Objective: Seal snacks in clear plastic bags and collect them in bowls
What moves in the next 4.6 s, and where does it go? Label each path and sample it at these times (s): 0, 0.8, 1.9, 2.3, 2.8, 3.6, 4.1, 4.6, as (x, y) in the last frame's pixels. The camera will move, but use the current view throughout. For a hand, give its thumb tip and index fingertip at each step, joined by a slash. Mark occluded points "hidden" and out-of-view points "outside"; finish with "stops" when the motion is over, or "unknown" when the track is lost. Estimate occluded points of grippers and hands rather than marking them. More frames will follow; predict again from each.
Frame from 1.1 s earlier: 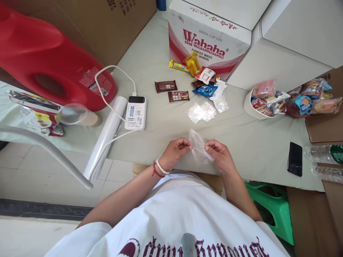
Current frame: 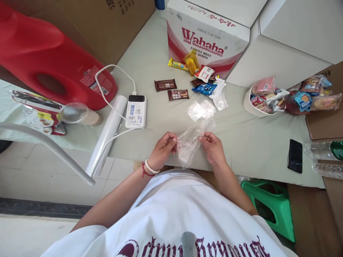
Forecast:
clear plastic bag: (190, 141) (198, 145) (202, 147) (205, 146) (205, 140) (200, 147) (196, 138) (196, 138)
brown snack bar with white lettering: (178, 94) (178, 94) (178, 94) (178, 94) (178, 94) (178, 94) (176, 84) (185, 94)
dark brown snack bar: (166, 84) (166, 84) (166, 84) (166, 84) (166, 84) (166, 84) (166, 84) (179, 92)
left hand: (179, 138)/(177, 141) (186, 143)/(183, 142) (182, 145)/(187, 141) (185, 141)/(185, 131) (175, 144)/(176, 132) (187, 144)/(190, 135) (185, 148)/(188, 136) (184, 147)/(187, 135)
right hand: (198, 137)/(202, 133) (210, 138)/(212, 136) (222, 144)/(222, 147) (223, 141)/(226, 132) (197, 145)/(193, 138) (191, 128)/(186, 127) (175, 91)/(176, 82) (184, 102)/(185, 94)

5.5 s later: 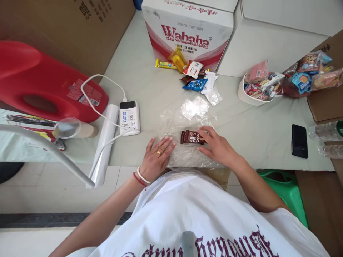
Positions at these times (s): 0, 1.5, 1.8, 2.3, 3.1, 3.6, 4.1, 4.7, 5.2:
clear plastic bag: (190, 137) (190, 130) (191, 130) (191, 136) (196, 136) (204, 139) (202, 135) (303, 99) hidden
brown snack bar with white lettering: (195, 137) (199, 138) (199, 138) (196, 137) (198, 136) (204, 139) (202, 135) (303, 100) hidden
dark brown snack bar: (190, 137) (197, 138) (198, 138) (194, 137) (197, 136) (203, 139) (201, 135) (302, 100) hidden
left hand: (167, 155)/(177, 144) (190, 141)/(198, 135) (192, 139)/(197, 134) (189, 142)/(194, 139) (191, 138)/(192, 138) (201, 136)/(194, 126) (204, 148)/(205, 132) (168, 153)/(169, 145) (165, 154)/(169, 152)
right hand: (200, 150)/(196, 134) (200, 119)/(197, 115) (201, 116)/(199, 112) (202, 144)/(195, 144) (200, 145)/(193, 147) (214, 138)/(215, 138) (204, 137)/(201, 129) (309, 103)/(309, 99) unknown

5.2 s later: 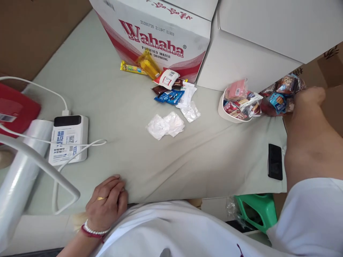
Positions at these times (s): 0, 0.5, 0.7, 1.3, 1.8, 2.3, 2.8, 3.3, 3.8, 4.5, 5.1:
clear plastic bag: (190, 111) (190, 111) (190, 111) (174, 157) (150, 165) (150, 164) (143, 173) (153, 175) (151, 187) (156, 183) (147, 182)
left hand: (122, 187)/(126, 185) (122, 188)/(127, 186) (122, 190)/(127, 186) (151, 174)/(152, 168) (147, 168)/(150, 166) (128, 166)/(133, 164) (133, 170)/(137, 168) (138, 175)/(140, 181) (134, 168)/(140, 173) unknown

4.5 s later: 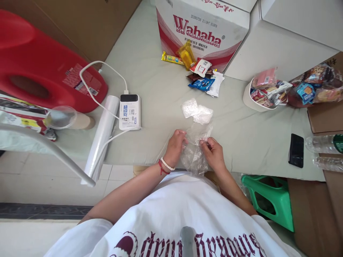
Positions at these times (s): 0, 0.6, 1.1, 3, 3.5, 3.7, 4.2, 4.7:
white snack packets: (215, 84) (215, 84) (215, 84) (215, 82) (220, 80) (223, 79) (229, 76) (229, 101)
right hand: (201, 141)/(202, 147) (216, 142)/(214, 142) (221, 137)/(221, 141) (212, 78)/(214, 79) unknown

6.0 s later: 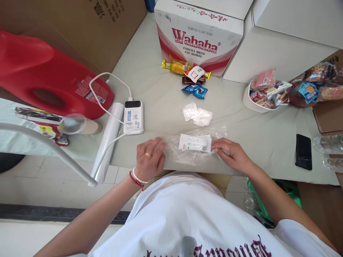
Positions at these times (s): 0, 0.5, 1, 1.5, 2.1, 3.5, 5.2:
clear plastic bag: (196, 148) (193, 144) (194, 136) (193, 138) (192, 140) (191, 136) hidden
white snack packets: (195, 143) (195, 143) (195, 143) (195, 143) (194, 141) (191, 136) hidden
left hand: (164, 155)/(170, 144) (173, 150)/(173, 151) (171, 135)/(164, 125) (171, 135)/(172, 134) (169, 134)/(169, 136) (191, 143)/(193, 139) (169, 158)/(173, 156)
right hand: (217, 150)/(210, 150) (215, 135)/(211, 136) (204, 122)/(202, 119) (192, 118)/(190, 120) (189, 128)/(187, 130) (195, 140)/(193, 142) unknown

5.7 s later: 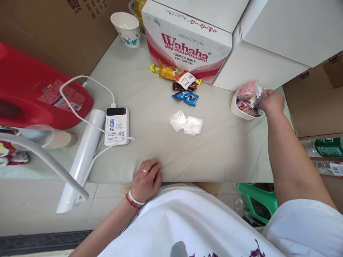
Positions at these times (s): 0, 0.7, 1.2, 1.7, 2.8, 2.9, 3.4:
folded plastic bag: (178, 121) (178, 121) (201, 109) (195, 111) (205, 108) stops
folded plastic bag: (193, 126) (193, 126) (193, 126) (194, 113) (205, 111) stops
white paper bowl with teal pattern: (127, 30) (127, 30) (127, 30) (127, 30) (116, 41) (127, 58) (164, 157)
left hand: (158, 170)/(162, 167) (156, 171)/(160, 170) (154, 168)/(159, 167) (141, 173)/(146, 169) (138, 167)/(144, 162) (138, 167)/(144, 164) (149, 152)/(163, 141)

